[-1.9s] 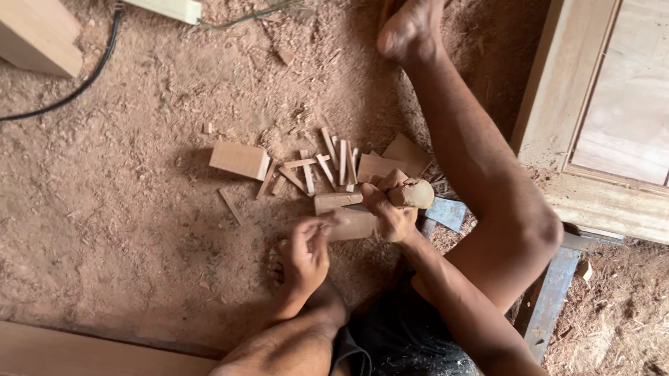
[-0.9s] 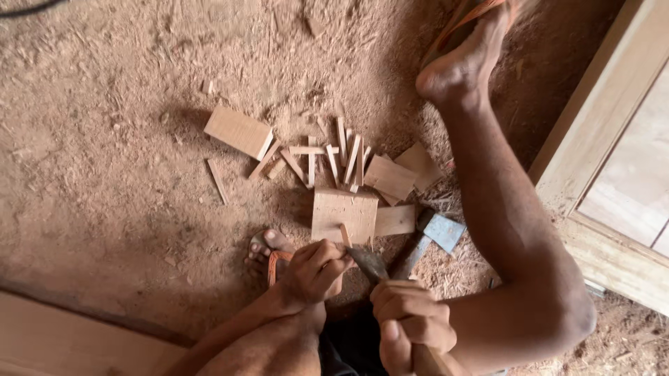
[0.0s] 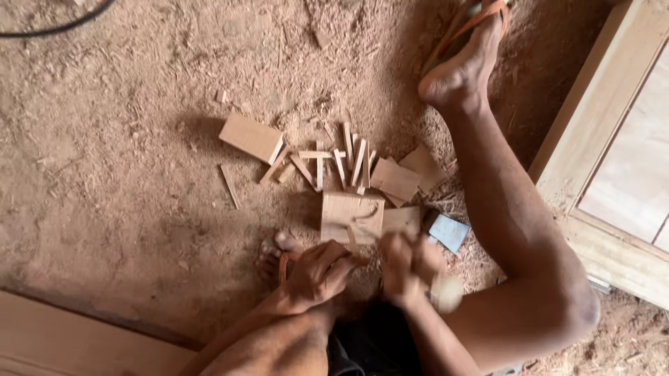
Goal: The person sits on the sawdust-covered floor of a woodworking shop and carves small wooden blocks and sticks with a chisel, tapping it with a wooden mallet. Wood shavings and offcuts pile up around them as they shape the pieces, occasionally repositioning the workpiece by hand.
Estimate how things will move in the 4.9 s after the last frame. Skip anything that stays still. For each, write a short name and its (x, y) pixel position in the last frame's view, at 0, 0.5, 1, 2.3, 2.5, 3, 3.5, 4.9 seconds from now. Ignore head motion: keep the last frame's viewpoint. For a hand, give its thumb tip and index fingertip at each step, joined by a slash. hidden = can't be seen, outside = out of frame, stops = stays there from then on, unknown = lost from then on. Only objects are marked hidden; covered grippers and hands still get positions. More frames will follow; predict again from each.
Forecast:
wide chisel with wooden handle: (420, 269) (396, 285) (419, 268) (403, 321) (374, 275) (400, 317) (381, 267) (397, 269)
left hand: (351, 263)/(356, 258) (353, 267)/(356, 257) (354, 258)/(343, 260) (351, 262)/(340, 261) (349, 261)/(344, 257) (347, 268)/(350, 257) (348, 263)/(352, 253) (353, 265)/(343, 263)
right hand: (382, 244)/(384, 247) (375, 264)/(379, 270) (378, 243)/(380, 247) (373, 285)/(373, 285) (362, 263)/(370, 276) (375, 277)/(372, 285) (370, 244)/(377, 262) (379, 259)/(380, 261)

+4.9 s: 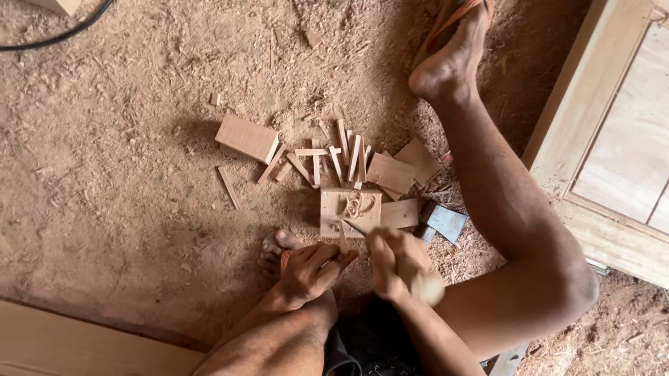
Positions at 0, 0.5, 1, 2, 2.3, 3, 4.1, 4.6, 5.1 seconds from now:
wide chisel with wooden handle: (397, 261) (392, 253) (378, 258) (367, 259) (369, 259) (403, 241) (410, 278) (399, 311) (390, 301)
thin wooden peg: (343, 240) (341, 238) (342, 238) (252, 204) (250, 204) stops
thin tan wooden stick: (272, 164) (272, 164) (272, 164) (272, 164) (274, 159) (300, 186) (344, 234) stops
left hand: (354, 260)/(344, 258) (349, 256)/(348, 249) (344, 254)/(346, 249) (239, 184)/(240, 183) (271, 163)/(264, 163) (311, 205)/(311, 197) (349, 254)/(344, 245) (345, 260)/(345, 250) (348, 260)/(345, 253)
right hand: (380, 252)/(381, 254) (370, 233)/(371, 250) (355, 239)/(358, 250) (347, 234)/(359, 255) (347, 233)/(359, 254) (385, 207)/(386, 214) (396, 265)/(401, 279) (372, 309)/(378, 313) (364, 286)/(374, 300)

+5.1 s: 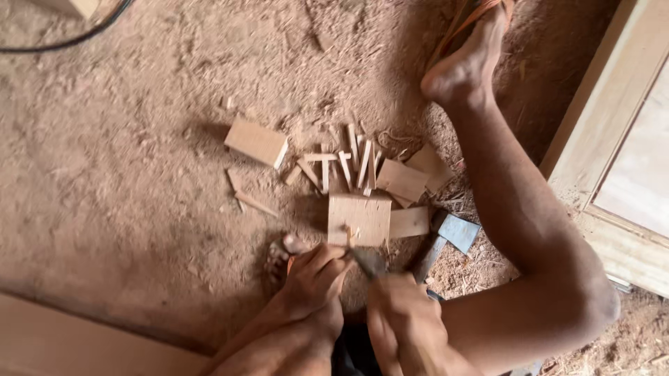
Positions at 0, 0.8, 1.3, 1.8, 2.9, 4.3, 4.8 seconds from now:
wide chisel with wooden handle: (399, 313) (405, 328) (394, 263) (402, 317) (385, 261) (390, 254) (402, 256)
left hand: (356, 267)/(353, 260) (353, 265)/(349, 263) (353, 265)/(347, 261) (349, 265)/(343, 265) (343, 261)/(350, 253) (358, 259)/(362, 254) (362, 256)/(360, 248)
right hand: (373, 297)/(383, 312) (386, 308)/(387, 319) (368, 238)/(366, 249) (366, 266)/(369, 267) (372, 256)/(372, 263) (374, 230)/(381, 246) (372, 256)/(385, 254)

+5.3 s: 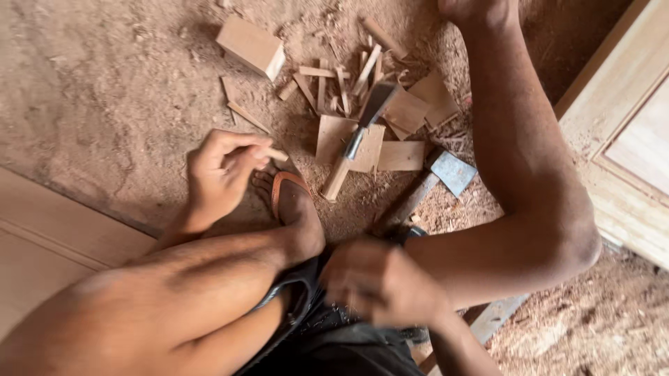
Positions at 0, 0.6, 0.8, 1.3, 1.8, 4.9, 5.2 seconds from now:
wide chisel with wooden handle: (355, 141) (355, 141) (355, 141) (355, 141) (421, 124) (345, 175) (353, 175)
thin tan wooden stick: (272, 153) (270, 212) (283, 193) (304, 159) (320, 157) hidden (254, 117)
square-cut wooden stick: (384, 38) (402, 2) stops
left hand: (257, 148)/(251, 140) (263, 219)/(258, 206) (278, 216)/(275, 204) (296, 158)/(294, 148) (322, 156)/(311, 144) (334, 173)/(340, 162) (225, 107)/(227, 102)
right hand: (341, 301)/(328, 292) outside/(263, 311) outside/(246, 315) (364, 204)/(355, 169) (405, 143)/(402, 131) outside outside

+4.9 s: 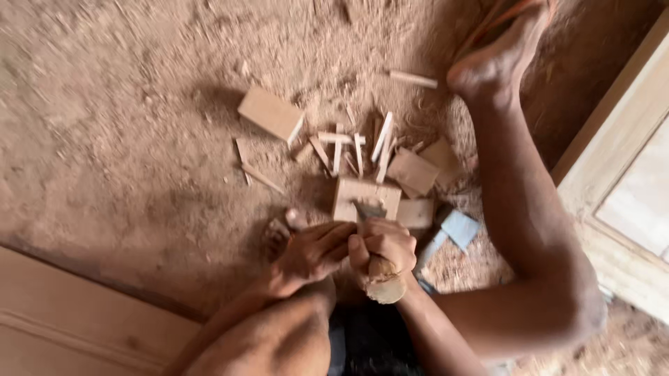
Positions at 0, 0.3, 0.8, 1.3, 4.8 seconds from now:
wide chisel with wooden handle: (377, 254) (383, 250) (377, 248) (376, 253) (423, 241)
thin tan wooden stick: hidden (269, 180) (260, 159) stops
pale thin wooden stick: (360, 154) (360, 154) (360, 154) (361, 157) (363, 224)
left hand: (352, 237)/(358, 226) (243, 174)/(245, 169) (322, 138)/(325, 120) (376, 133)/(364, 118) (366, 246)/(366, 241)
right hand: (481, 34)/outside (526, 16)/outside outside outside (480, 49)/outside

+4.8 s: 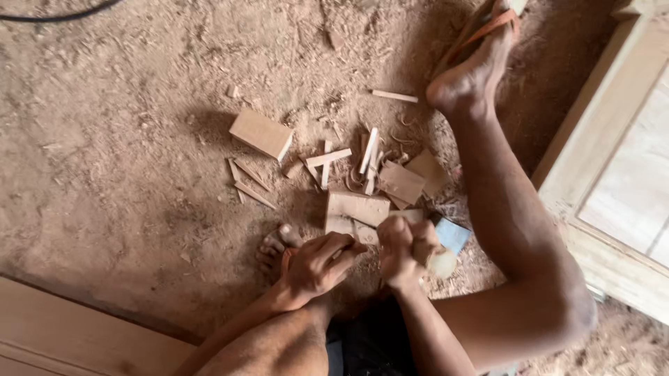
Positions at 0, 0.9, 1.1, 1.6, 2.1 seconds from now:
wide chisel with wooden handle: (410, 245) (386, 256) (417, 241) (392, 296) (375, 268)
right hand: (446, 66)/outside (514, 14)/outside (489, 34)/outside (436, 83)/outside (479, 32)/outside

